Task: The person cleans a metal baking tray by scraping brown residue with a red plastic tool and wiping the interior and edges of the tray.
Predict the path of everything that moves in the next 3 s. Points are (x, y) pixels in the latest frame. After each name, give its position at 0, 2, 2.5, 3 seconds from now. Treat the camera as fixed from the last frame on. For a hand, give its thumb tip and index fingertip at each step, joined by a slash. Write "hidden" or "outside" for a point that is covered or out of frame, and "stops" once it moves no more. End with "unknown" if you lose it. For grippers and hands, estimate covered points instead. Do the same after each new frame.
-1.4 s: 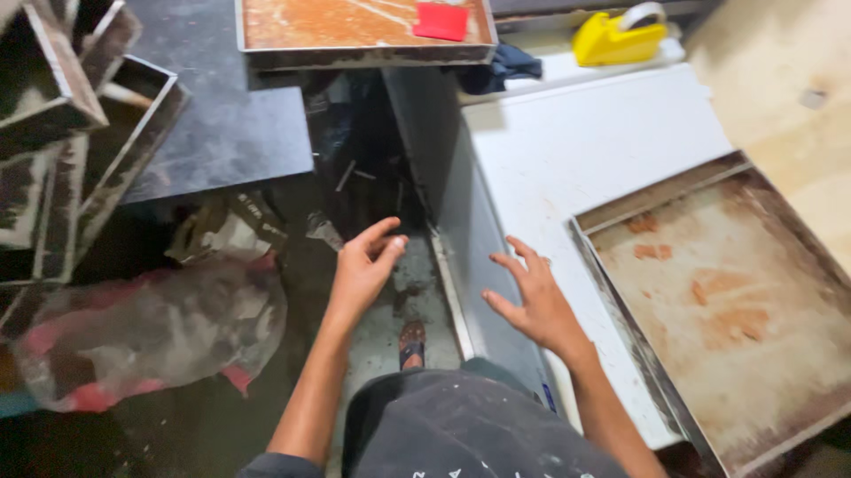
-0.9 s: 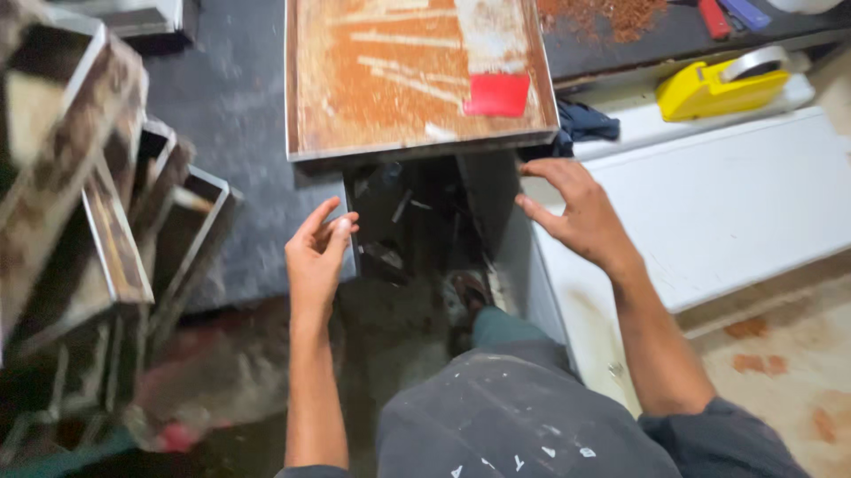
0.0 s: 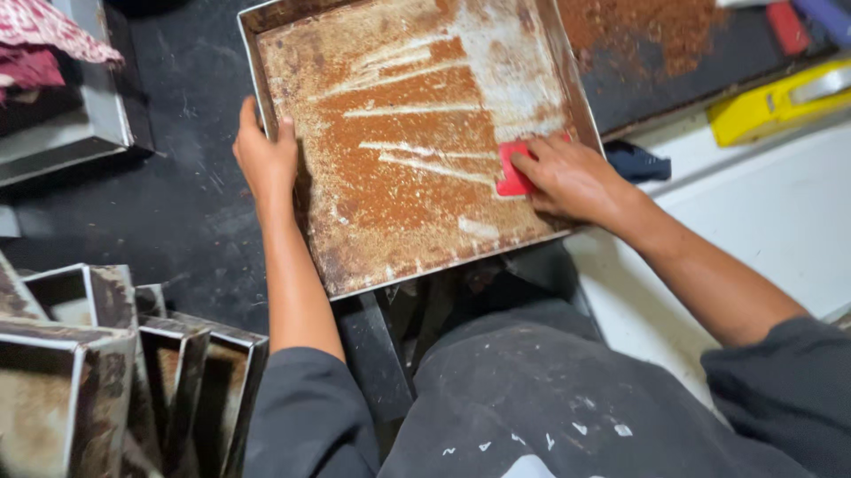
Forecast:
square metal baking tray: (418, 130) hidden (435, 137) (450, 135)
red plastic scraper: (521, 166) (415, 152) (378, 140) (340, 122)
right hand: (536, 197)/(520, 160) (448, 177)/(436, 146) (404, 147)/(397, 129) (354, 132)/(365, 120)

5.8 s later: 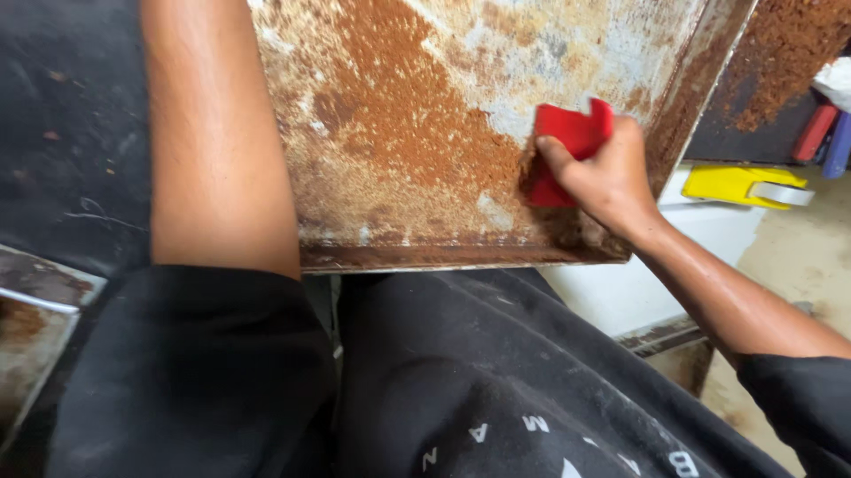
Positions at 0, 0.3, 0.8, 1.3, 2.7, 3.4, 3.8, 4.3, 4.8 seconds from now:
square metal baking tray: hidden hidden (446, 74) (442, 56) (454, 5) (486, 9) (484, 5) outside outside
red plastic scraper: (569, 149) (431, 92) (532, 207) (335, 16) (469, 95) (324, 202) (253, 126) outside (337, 12)
right hand: (547, 146)/(563, 143) (430, 78)/(456, 79) (511, 200)/(530, 201) (330, 25)/(346, 46) (462, 130)/(458, 102) (350, 213)/(347, 194) (295, 111)/(291, 92) outside (340, 24)/outside

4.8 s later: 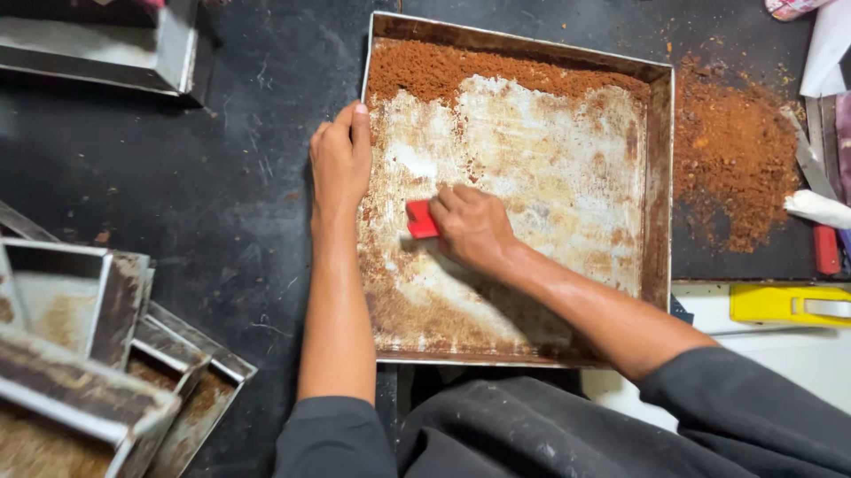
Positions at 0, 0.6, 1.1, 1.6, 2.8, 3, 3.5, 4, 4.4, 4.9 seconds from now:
square metal baking tray: (516, 199) (508, 192) (500, 196) (496, 170) (511, 198) (495, 199) (505, 200) (516, 220) (530, 193) (527, 199)
red plastic scraper: (423, 219) (502, 203) (632, 72) (601, 34) (650, 56) (635, 61) (423, 22) (359, 119) (632, 201) (646, 258)
left hand: (358, 106)/(357, 98) (369, 105)/(358, 95) (371, 107)/(356, 100) (382, 107)/(368, 89) (346, 105)/(330, 92) (343, 105)/(329, 86) (349, 104)/(341, 90) (314, 79)/(328, 107) (353, 84)/(353, 111) (363, 211)/(357, 204)
right hand: (424, 224)/(440, 205) (512, 211)/(524, 202) (640, 90)/(645, 79) (596, 45)/(595, 33) (638, 81)/(646, 70) (633, 82)/(631, 76) (424, 42)/(431, 35) (381, 147)/(383, 133) (611, 210)/(612, 201) (635, 262)/(638, 248)

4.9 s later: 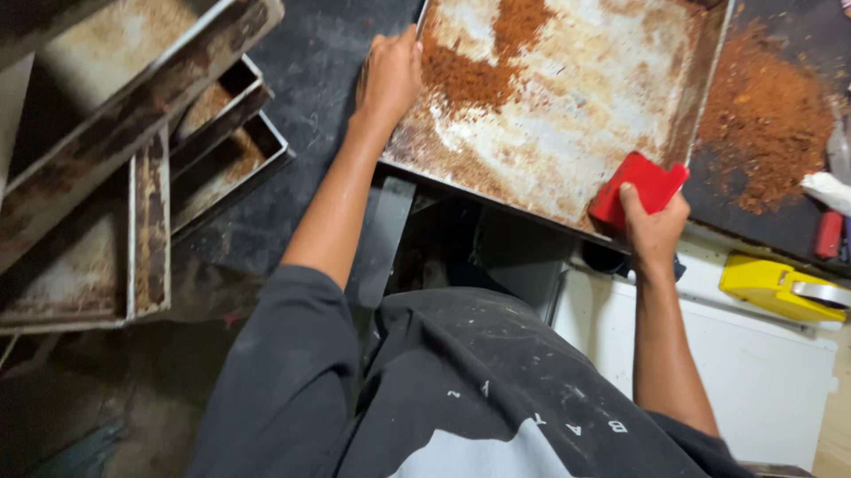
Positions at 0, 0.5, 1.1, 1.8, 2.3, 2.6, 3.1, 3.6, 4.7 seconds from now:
square metal baking tray: (556, 96) (549, 114) (539, 143) (524, 137) (526, 102) (547, 93) (554, 75) (541, 65) (516, 81)
red plastic scraper: (637, 189) (611, 198) (559, 200) (506, 169) (362, 133) (357, 116) (410, 35) outside (523, 123)
left hand: (417, 45)/(415, 40) (400, 72)/(396, 64) (392, 51)/(391, 46) (386, 53)/(391, 50) (365, 45)/(374, 46) (329, 31)/(373, 57) (360, 24)/(379, 45) (392, 63)/(385, 43) (401, 57)/(404, 15)
right hand: (626, 186)/(634, 180) (602, 195)/(610, 185) (549, 206)/(564, 201) (482, 166)/(496, 154) (386, 138)/(388, 130) (381, 119)/(382, 112) (422, 65)/(432, 52) outside (534, 139)/(540, 125)

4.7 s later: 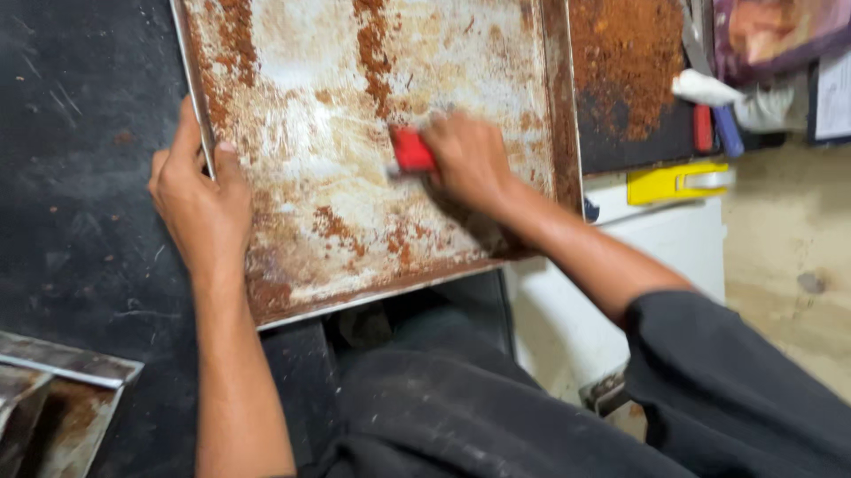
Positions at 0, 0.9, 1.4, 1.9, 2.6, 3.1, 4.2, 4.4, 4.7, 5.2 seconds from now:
square metal baking tray: (386, 119) (378, 131) (382, 131) (385, 153) (468, 205) (493, 165) (445, 178) (440, 158) (447, 151) (443, 151)
red plastic scraper: (412, 149) (503, 1) (508, 189) (505, 103) (530, 236) (415, 246) (463, 220) (340, 231) (382, 137) (392, 75)
left hand: (228, 160)/(193, 107) (226, 140)/(201, 86) (217, 135)/(193, 83) (204, 134)/(205, 107) (240, 171)/(214, 117) (240, 165)/(203, 105) (211, 161)/(171, 106) (208, 155)/(173, 102) (211, 155)/(177, 104) (216, 156)/(183, 101)
right hand: (432, 161)/(432, 146) (519, 14)/outside (523, 200)/(519, 181) (518, 115)/(538, 115) (525, 260)/(545, 263) (410, 272)/(411, 255) (453, 231)/(451, 213) (347, 248)/(351, 233) (388, 154)/(383, 129) (405, 115)/(411, 102)

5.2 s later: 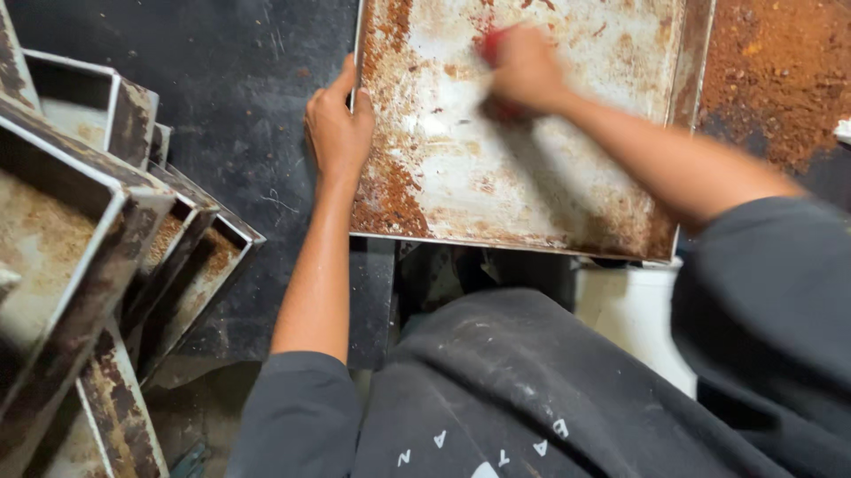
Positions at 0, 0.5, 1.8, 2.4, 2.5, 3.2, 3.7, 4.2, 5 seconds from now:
square metal baking tray: (525, 104) (526, 81) (517, 71) (525, 75) (522, 81) (525, 140) (519, 156) (517, 154) (493, 160)
red plastic scraper: (496, 56) outside outside (400, 63) (425, 77) (359, 222) (397, 187) (392, 204) (413, 238)
left hand: (362, 93)/(351, 54) (364, 92)/(352, 56) (377, 78)/(368, 44) (369, 70)/(359, 57) (358, 74)/(349, 64) (259, 133)/(325, 106) (283, 156)/(329, 133) (265, 159)/(314, 128) (348, 87)/(344, 78)
right hand: (504, 89)/(509, 78) (594, 20)/(606, 14) outside (425, 77)/(430, 65) (428, 96)/(443, 85) (370, 235)/(372, 220) (410, 205)/(400, 187) (391, 215)/(374, 211) (434, 250)/(392, 235)

